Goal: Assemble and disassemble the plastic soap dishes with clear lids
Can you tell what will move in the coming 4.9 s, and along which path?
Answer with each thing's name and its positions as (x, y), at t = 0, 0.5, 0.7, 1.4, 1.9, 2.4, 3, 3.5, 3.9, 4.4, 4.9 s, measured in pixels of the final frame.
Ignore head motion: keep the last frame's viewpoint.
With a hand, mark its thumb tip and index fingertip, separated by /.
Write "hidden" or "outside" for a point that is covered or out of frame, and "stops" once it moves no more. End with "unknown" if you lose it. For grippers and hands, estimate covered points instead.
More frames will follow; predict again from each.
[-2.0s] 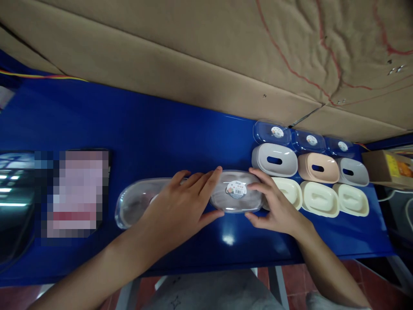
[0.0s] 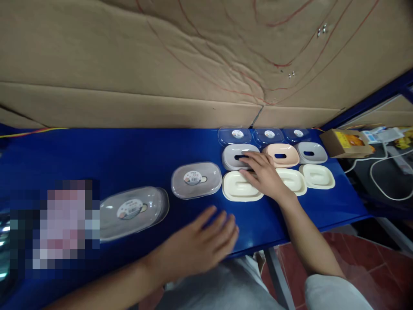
grey slotted soap tray: (239, 157) (245, 157) (247, 166) (244, 185) (240, 184) (240, 183) (240, 180) (239, 177) (239, 173) stops
cream soap dish base: (242, 187) (242, 187) (242, 187) (244, 186) (240, 185) (239, 184) (238, 181) (238, 179) (237, 174) stops
left hand: (223, 245)/(234, 233) (253, 248)/(250, 244) (249, 240)/(247, 237) (249, 237)/(247, 234) stops
right hand: (242, 170)/(239, 160) (246, 171)/(248, 149) (248, 184)/(250, 153) (248, 201)/(242, 171) (245, 200)/(239, 170) (245, 199)/(238, 170) (244, 195)/(237, 166) (244, 191)/(236, 166) (243, 187)/(236, 164) (243, 184)/(239, 161) (241, 189)/(238, 160)

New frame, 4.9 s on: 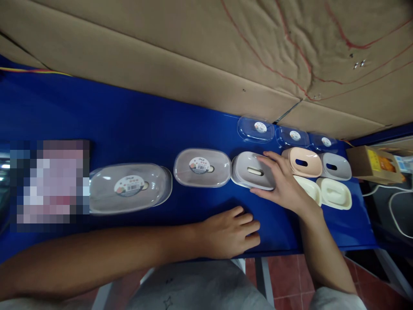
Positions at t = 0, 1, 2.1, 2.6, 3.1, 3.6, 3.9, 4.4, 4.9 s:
left hand: (251, 241)/(249, 239) (252, 240)/(249, 239) (252, 240)/(249, 239) (252, 240)/(250, 239) (254, 239)/(256, 235) (233, 184)/(259, 153) (229, 179)/(258, 153) (232, 185)/(254, 155) (231, 186)/(254, 157)
right hand: (252, 189)/(257, 157) (245, 193)/(248, 163) (247, 191)/(249, 159) (248, 190)/(250, 160) (248, 192)/(252, 157) (246, 194)/(249, 160) (245, 195)/(250, 159) (248, 195)/(251, 160) (248, 196)/(251, 161)

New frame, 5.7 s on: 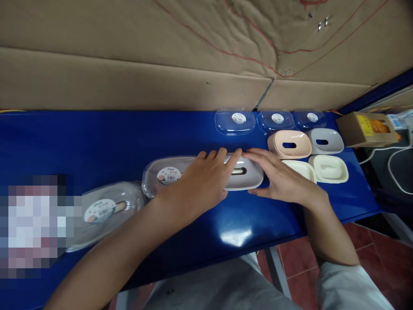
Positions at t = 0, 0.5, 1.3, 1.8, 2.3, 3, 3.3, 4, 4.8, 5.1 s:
grey slotted soap tray: (240, 171) (241, 170) (240, 168) (242, 165) (242, 165) (244, 166) (247, 165) (245, 163) (245, 164) (240, 163)
left hand: (220, 187)/(239, 151) (220, 186)/(238, 150) (222, 186)/(242, 145) (225, 184)/(242, 145) (228, 190)/(241, 147) (215, 173)/(224, 175) (214, 171)/(224, 173) (220, 171)/(228, 169) (223, 174)/(227, 169) (224, 173)/(225, 163)
right hand: (251, 189)/(241, 155) (250, 188)/(241, 154) (248, 189)/(243, 148) (250, 185)/(246, 143) (252, 181)/(246, 145) (238, 186)/(246, 145) (241, 183)/(243, 152) (242, 179)/(243, 154) stops

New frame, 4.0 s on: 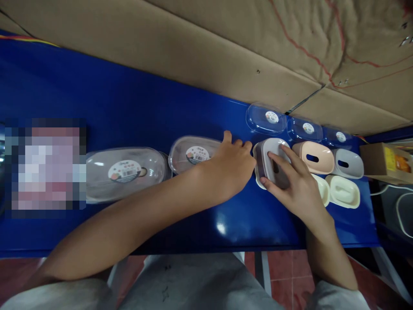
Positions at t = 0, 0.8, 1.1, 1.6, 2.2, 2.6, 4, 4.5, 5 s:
grey slotted soap tray: (273, 164) (271, 165) (268, 162) (274, 164) (271, 174) (267, 184) (289, 183) stops
clear lid with sticker: (266, 118) (266, 118) (266, 118) (266, 118) (266, 118) (266, 118) (280, 128) (277, 174) (275, 176)
left hand: (243, 165)/(248, 165) (244, 169)/(247, 165) (247, 167)/(247, 158) (261, 187)/(268, 155) (259, 191)/(262, 170) (244, 179)/(254, 181) (264, 145)/(276, 116) (251, 185)/(277, 159) (249, 185)/(275, 167)
right hand: (262, 178)/(269, 154) (258, 181)/(266, 155) (262, 179)/(266, 155) (274, 175)/(272, 155) (294, 140)/(283, 133) (261, 136)/(269, 106) (226, 279)/(232, 261) (226, 272)/(230, 257) (224, 269)/(231, 255)

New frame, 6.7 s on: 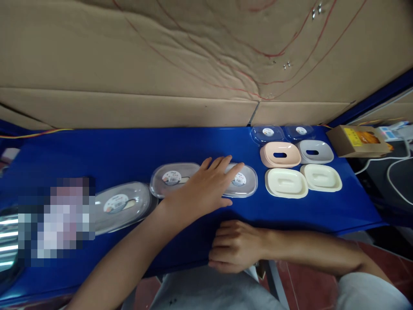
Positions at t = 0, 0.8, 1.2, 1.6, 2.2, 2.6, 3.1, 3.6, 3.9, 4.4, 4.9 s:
pink slotted soap tray: (280, 154) (280, 154) (282, 154) (292, 165) (294, 182) (296, 185) (298, 187) (298, 188) (295, 187) (291, 186) (274, 170)
left hand: (224, 200)/(243, 165) (273, 174)/(282, 160) (278, 164)/(284, 145) (280, 178)/(294, 156) (285, 195)/(292, 177) (287, 198)/(295, 181) (285, 199)/(292, 182) (293, 203)/(307, 179) (288, 198)/(296, 183) (289, 201)/(297, 181) (283, 162)/(282, 148)
right hand: (207, 267)/(219, 259) (203, 274)/(212, 260) (208, 281)/(215, 265) (207, 279)/(215, 265) (207, 279)/(217, 265) (207, 278)/(219, 265) (208, 278)/(219, 265) (210, 272)/(215, 265) stops

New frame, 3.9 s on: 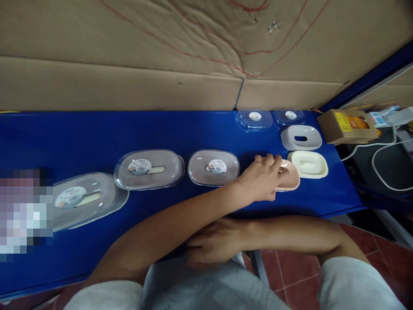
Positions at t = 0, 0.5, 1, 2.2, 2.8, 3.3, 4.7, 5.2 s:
pink slotted soap tray: (280, 176) (277, 175) (260, 158) (260, 158) (260, 158) (262, 155) (241, 122) (227, 118)
clear lid with sticker: (254, 119) (254, 119) (254, 119) (263, 154) (262, 156) (263, 153) (241, 120) (227, 116)
left hand: (272, 187)/(281, 171) (273, 190)/(282, 170) (268, 149)/(268, 134) (256, 169)/(267, 148) (258, 173)/(268, 143) (261, 176)/(269, 143) (243, 136)/(248, 115) (250, 143)/(263, 116)
right hand: (185, 265)/(198, 255) (186, 264)/(199, 255) (186, 265)/(193, 255) (184, 264)/(192, 255) (185, 262)/(190, 254) stops

